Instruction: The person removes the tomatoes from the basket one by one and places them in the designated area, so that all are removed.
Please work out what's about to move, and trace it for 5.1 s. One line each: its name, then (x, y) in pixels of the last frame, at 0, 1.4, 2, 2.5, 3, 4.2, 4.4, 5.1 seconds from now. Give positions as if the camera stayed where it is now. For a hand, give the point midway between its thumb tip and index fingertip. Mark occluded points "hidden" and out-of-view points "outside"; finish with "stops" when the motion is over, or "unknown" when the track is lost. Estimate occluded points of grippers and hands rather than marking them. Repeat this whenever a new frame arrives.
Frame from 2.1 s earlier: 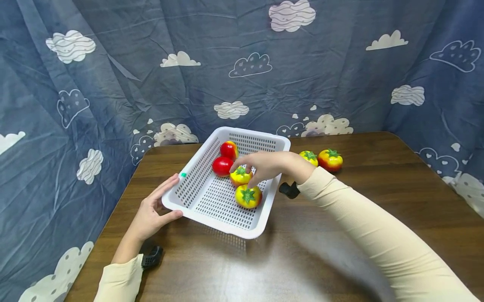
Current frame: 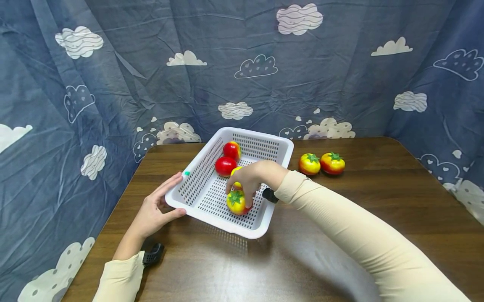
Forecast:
yellow-red tomato with green stem: (239, 202) (237, 193) (248, 186) (261, 178) (270, 172) (301, 161) (309, 158) (328, 155)
right hand: (246, 200) (244, 190) (256, 183) (268, 175) (278, 169) (307, 159) (314, 156) (333, 152)

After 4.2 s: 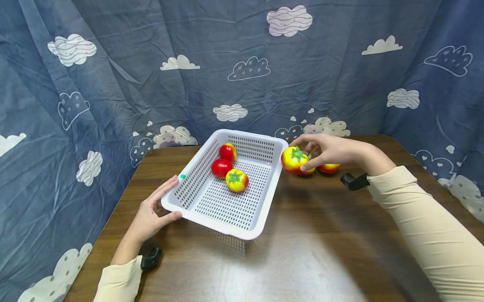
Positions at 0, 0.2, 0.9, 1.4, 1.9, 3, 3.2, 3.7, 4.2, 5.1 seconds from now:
yellow-red tomato with green stem: (295, 160) (302, 158) (321, 154) (330, 154) (339, 153) (341, 154) (342, 153) (348, 150) (359, 154) (353, 162)
right hand: (301, 158) (308, 155) (326, 151) (336, 150) (345, 150) (347, 150) (348, 149) (355, 147) (366, 152) (360, 159)

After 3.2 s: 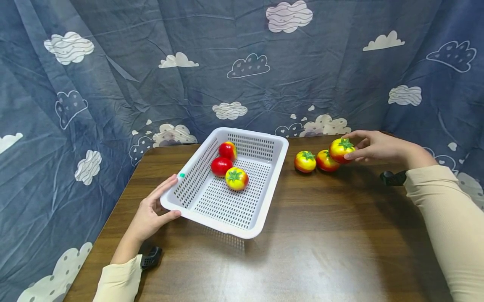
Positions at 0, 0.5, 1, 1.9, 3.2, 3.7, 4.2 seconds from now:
yellow-red tomato with green stem: (343, 151) (348, 148) (359, 152) (354, 160) stops
right hand: (349, 147) (356, 145) (368, 150) (361, 157) (359, 157) (361, 157) (364, 146)

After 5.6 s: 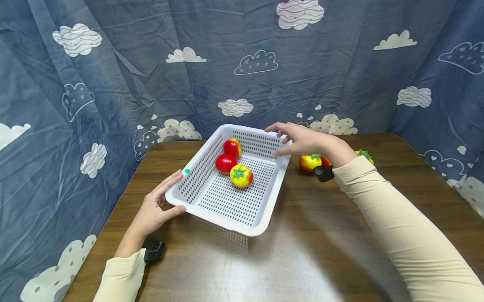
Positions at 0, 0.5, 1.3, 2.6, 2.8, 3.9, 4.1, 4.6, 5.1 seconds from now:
yellow-red tomato with green stem: (241, 176) (241, 176) (241, 176) (231, 183) (230, 184) (229, 185) (228, 182) (232, 169) (239, 162)
right hand: (277, 144) (251, 158) (244, 170) (235, 182) (234, 182) (233, 183) (232, 180) (237, 167) (247, 160)

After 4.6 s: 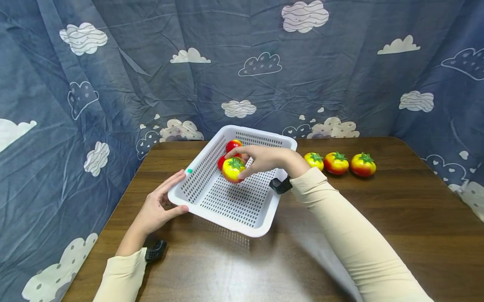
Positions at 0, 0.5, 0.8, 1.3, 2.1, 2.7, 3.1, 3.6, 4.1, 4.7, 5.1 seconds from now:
yellow-red tomato with green stem: (234, 169) (243, 163) (250, 164) (258, 165) (279, 162) (294, 161) (305, 166) (313, 176) (317, 181) stops
right hand: (240, 168) (250, 161) (257, 162) (264, 163) (284, 162) (301, 160) (310, 165) (318, 173) (322, 178) stops

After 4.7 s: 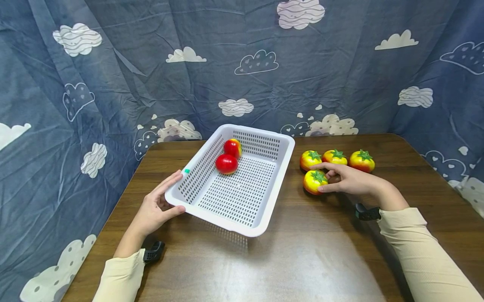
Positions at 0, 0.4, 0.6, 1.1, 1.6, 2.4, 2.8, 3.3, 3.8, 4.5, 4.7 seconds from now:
right hand: (321, 178) (321, 179) (321, 179) (322, 179) (323, 178) (324, 174) (320, 165) (297, 148) (262, 138) (241, 141) (237, 141)

